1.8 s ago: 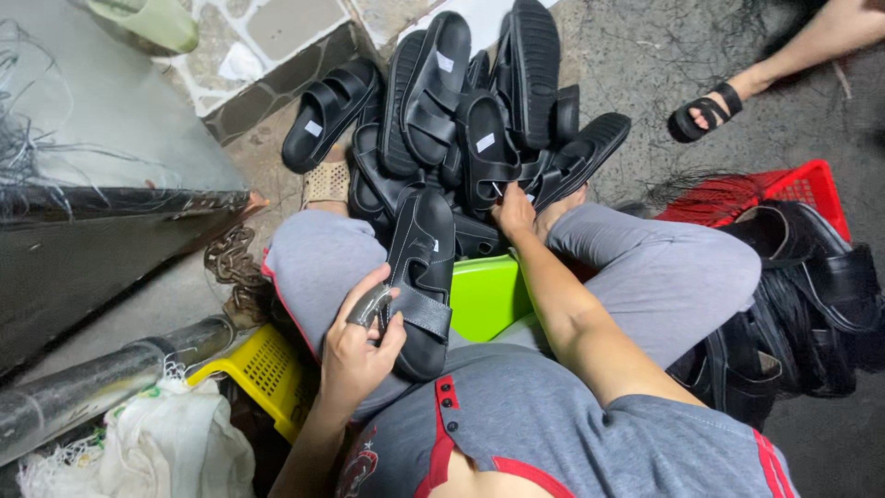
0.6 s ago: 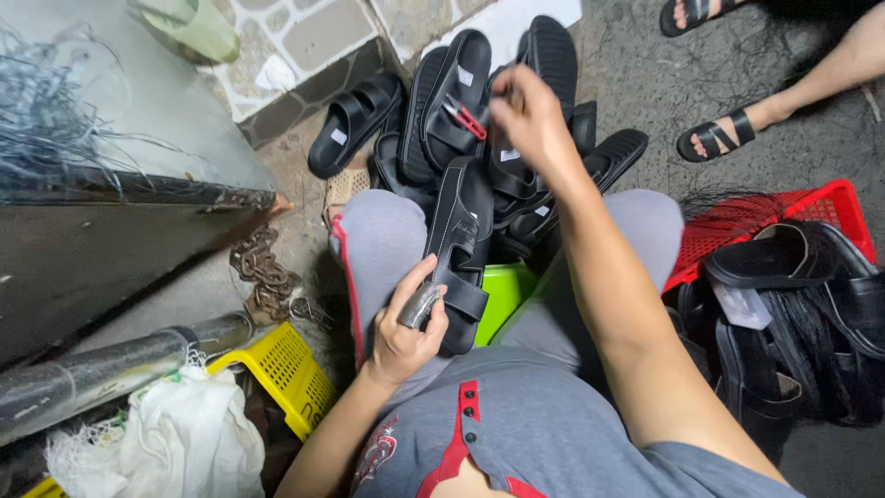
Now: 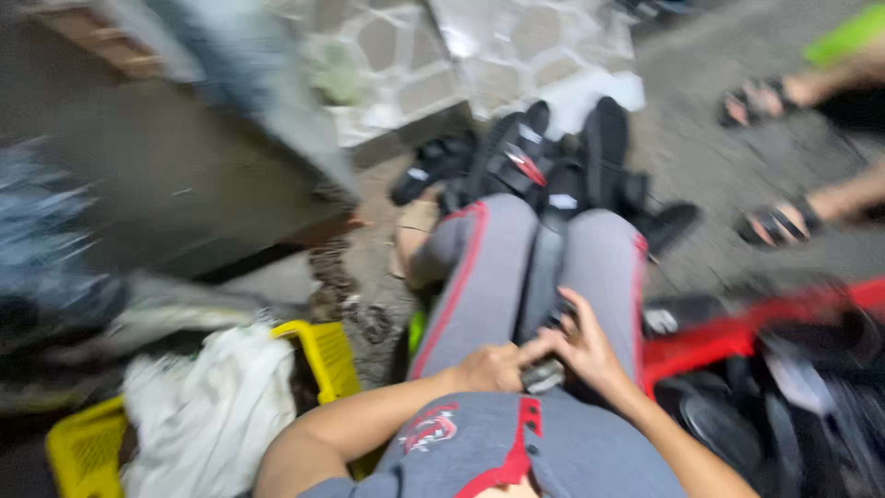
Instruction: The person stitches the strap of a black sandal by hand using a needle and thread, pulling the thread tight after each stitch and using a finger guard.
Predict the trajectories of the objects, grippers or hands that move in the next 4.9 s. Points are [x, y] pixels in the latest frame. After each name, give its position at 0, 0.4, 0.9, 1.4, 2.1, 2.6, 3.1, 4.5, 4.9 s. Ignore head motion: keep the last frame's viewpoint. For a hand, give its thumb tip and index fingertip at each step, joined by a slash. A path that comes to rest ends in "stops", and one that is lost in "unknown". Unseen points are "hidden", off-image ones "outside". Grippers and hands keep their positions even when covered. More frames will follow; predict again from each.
black sandal with white stitching: [542, 290] [534, 293] [530, 279] [530, 279] [530, 279] [545, 279] [545, 272] [547, 267] [547, 265]
wooden-handled stitching awl: [577, 249] [587, 319] [575, 295] [478, 314] [765, 383] [562, 358] [616, 356] [581, 353] [581, 351]
strand of dark thread: hidden hidden hidden [430, 279] [584, 374] [535, 344] [549, 363] [551, 346] [550, 345]
left hand: [536, 380]/[557, 359] [421, 248]/[428, 248] [312, 158]/[311, 161] [445, 275]/[432, 289] [363, 365]/[370, 349] [531, 374]/[532, 296] [496, 364]/[501, 364] [546, 353]/[539, 277] [547, 350]/[540, 276]
right hand: [546, 333]/[558, 294] [565, 330]/[570, 289] [549, 295]/[547, 259] [478, 318]/[444, 289] [710, 379]/[703, 376] [540, 369]/[542, 330] [588, 371]/[588, 320] [563, 359]/[558, 320] [566, 357]/[561, 320]

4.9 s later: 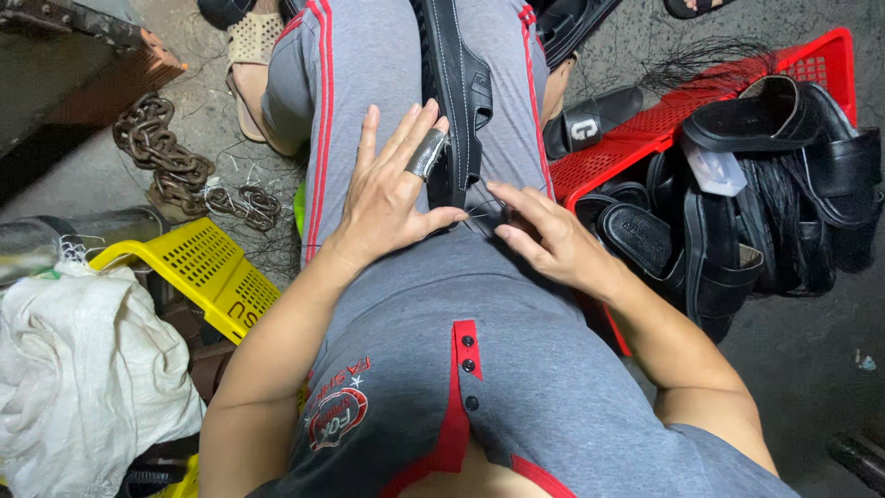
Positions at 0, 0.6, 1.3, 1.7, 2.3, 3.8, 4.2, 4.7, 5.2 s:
black sandal with white stitching: [455, 100] [453, 92] [454, 99] [453, 91] [451, 86] [448, 119] stops
wooden-handled stitching awl: [514, 217] hidden hidden hidden hidden [492, 219] [496, 197] [507, 202] [505, 184]
strand of dark thread: [474, 216] [473, 211] [471, 216] hidden hidden [438, 224] [438, 217] [460, 204] [452, 188]
left hand: [471, 221]/[447, 120] [466, 210]/[443, 115] [469, 215]/[446, 116] [472, 218]/[452, 114] [465, 216]/[445, 108] [402, 240]/[399, 239] [378, 259]/[371, 258] [453, 208]/[453, 198] [437, 198]/[444, 197]
right hand: [496, 228]/[484, 182] [493, 225]/[472, 188] [500, 220]/[468, 183] [511, 209]/[473, 182] [485, 197]/[461, 179] [483, 248]/[472, 232] [475, 204]/[475, 197] [462, 200]/[463, 196] [468, 180]/[468, 180]

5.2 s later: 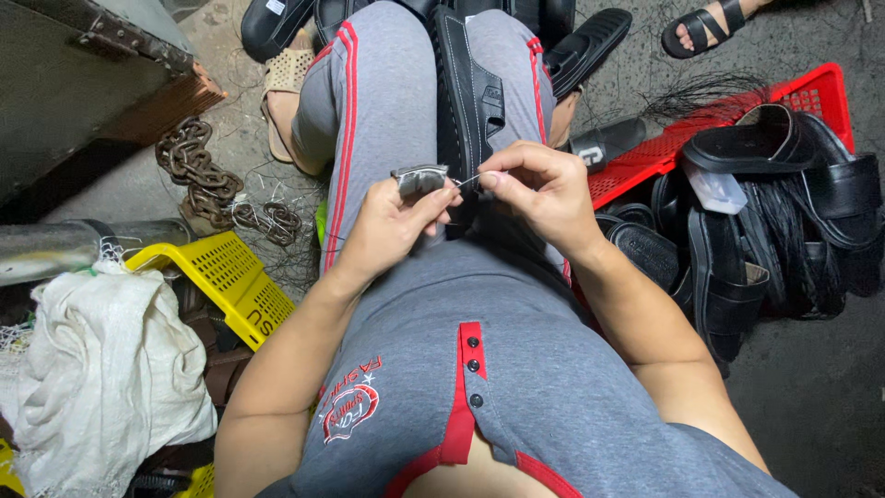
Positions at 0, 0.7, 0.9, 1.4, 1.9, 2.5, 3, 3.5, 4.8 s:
wooden-handled stitching awl: [514, 177] [497, 206] [496, 204] [510, 207] [526, 207] hidden hidden hidden hidden
strand of dark thread: [466, 181] [456, 188] [453, 190] [468, 196] [467, 187] [534, 191] [456, 187] [567, 184] hidden
left hand: [453, 190]/[459, 191] [448, 195]/[448, 186] [443, 212]/[446, 198] [452, 197]/[455, 185] [440, 199]/[430, 198] [287, 191]/[254, 205] [136, 172]/[106, 191] [89, 197]/[44, 156] [474, 211]/[459, 128]
right hand: [481, 173]/[481, 173] [496, 214]/[486, 200] [498, 217]/[479, 196] [531, 225]/[503, 198] [501, 220]/[504, 201] [830, 246]/[806, 217] unknown

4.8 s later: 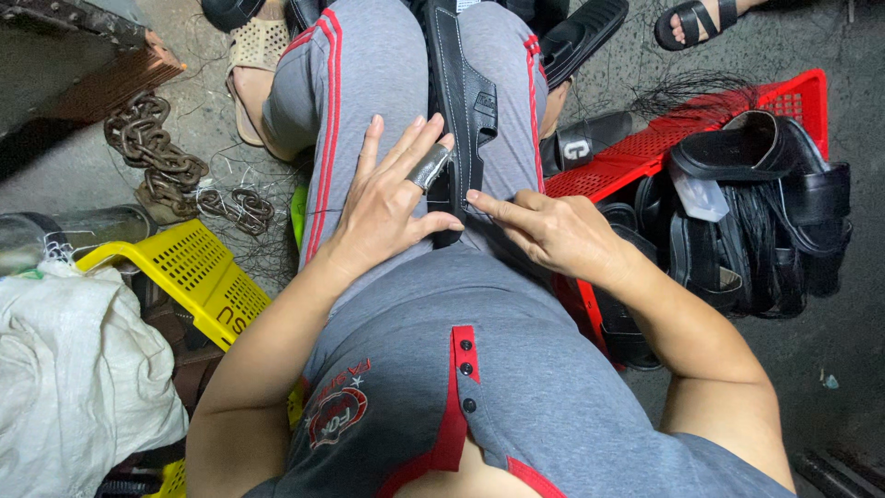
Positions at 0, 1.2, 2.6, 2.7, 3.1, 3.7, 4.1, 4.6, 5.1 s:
black sandal with white stitching: [459, 122] [457, 146] stops
wooden-handled stitching awl: hidden hidden [504, 260] [504, 265] [536, 250] [514, 256] [507, 255] stops
strand of dark thread: hidden [333, 215] [469, 250] [473, 252] [493, 243] [470, 249] [446, 230] [468, 223] [455, 218]
left hand: [465, 229]/[453, 139] [456, 253]/[453, 180] [421, 216]/[402, 234] [418, 212]/[389, 235] [472, 246]/[442, 257] [427, 258]/[403, 273] [418, 259]/[375, 268] [416, 192]/[430, 223] [444, 92]/[455, 138]
right hand: [505, 227]/[471, 199] [478, 256]/[459, 237] [515, 274]/[493, 248] [507, 281]/[492, 261] [525, 263]/[516, 246] [501, 269]/[492, 257] [640, 298]/[630, 254] [480, 262]/[476, 251] [469, 266]/[475, 267]

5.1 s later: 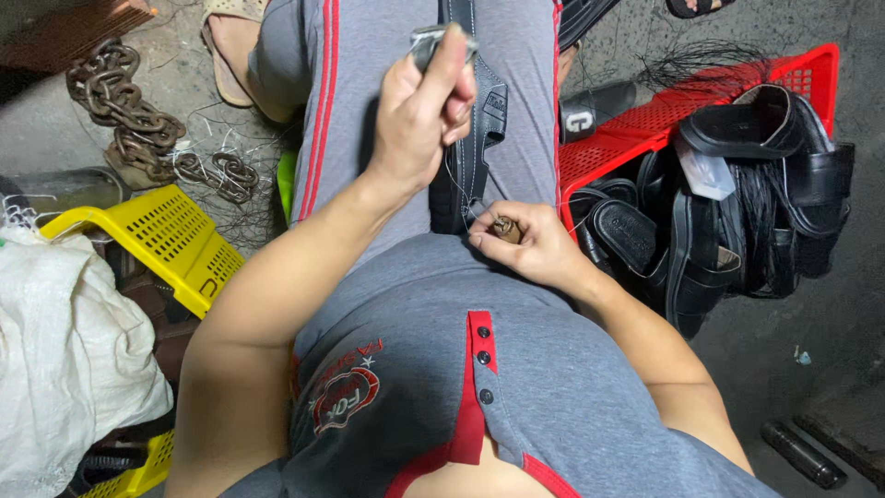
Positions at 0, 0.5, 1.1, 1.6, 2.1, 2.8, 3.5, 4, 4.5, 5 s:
black sandal with white stitching: [470, 122] [470, 122] [466, 104] [468, 102] [465, 95] [462, 104] [465, 103] [463, 93] [462, 98] [462, 115]
wooden-handled stitching awl: [506, 230] [506, 199] [501, 211] hidden hidden [491, 204] hidden hidden hidden hidden
strand of dark thread: [460, 187] [461, 147] [425, 118] [425, 118] [425, 118] [425, 118] [425, 118] [425, 118] [425, 118] [426, 157]
left hand: [457, 38]/[465, 95] outside [460, 229]/[451, 124] [462, 227]/[454, 124] [469, 219]/[454, 117] [406, 191]/[396, 165] [455, 222]/[434, 174] [461, 218]/[442, 151] [459, 214]/[422, 187] [445, 242]/[453, 239]
right hand: [471, 240]/[477, 241] [470, 206]/[481, 208] [501, 222]/[479, 187] [502, 222]/[475, 185] [486, 205]/[461, 186] [491, 216]/[470, 189] [497, 219]/[474, 195] [505, 213]/[472, 192] [476, 205]/[457, 189] [486, 229]/[466, 215]

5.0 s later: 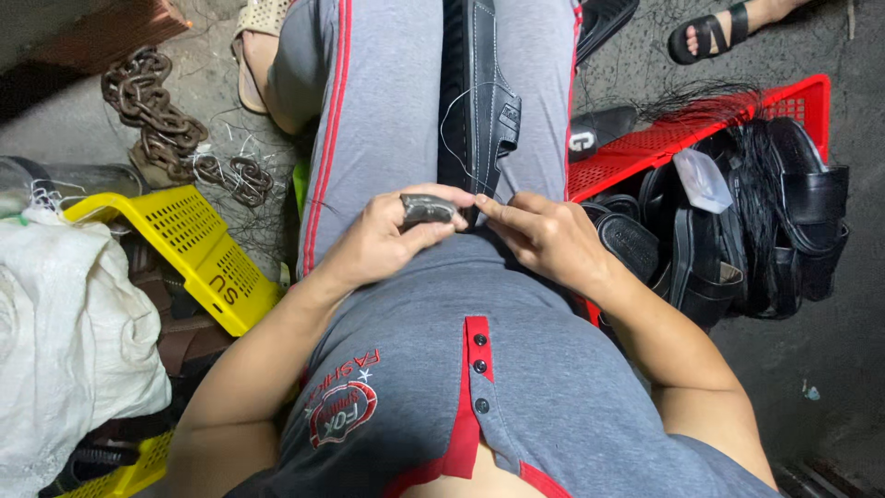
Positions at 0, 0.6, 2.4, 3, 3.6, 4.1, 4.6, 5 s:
black sandal with white stitching: [477, 111] [477, 107] [477, 108] [477, 108] [477, 101] [479, 97] [480, 88] [478, 96]
strand of dark thread: [445, 138] [450, 145] [471, 174] [496, 142] hidden hidden hidden hidden
left hand: [458, 225]/[466, 223] [446, 195]/[443, 196] [422, 174]/[431, 185] outside/[485, 3] [450, 163]/[436, 77] [474, 214]/[464, 105] [479, 210]/[462, 107] [473, 209]/[453, 141]

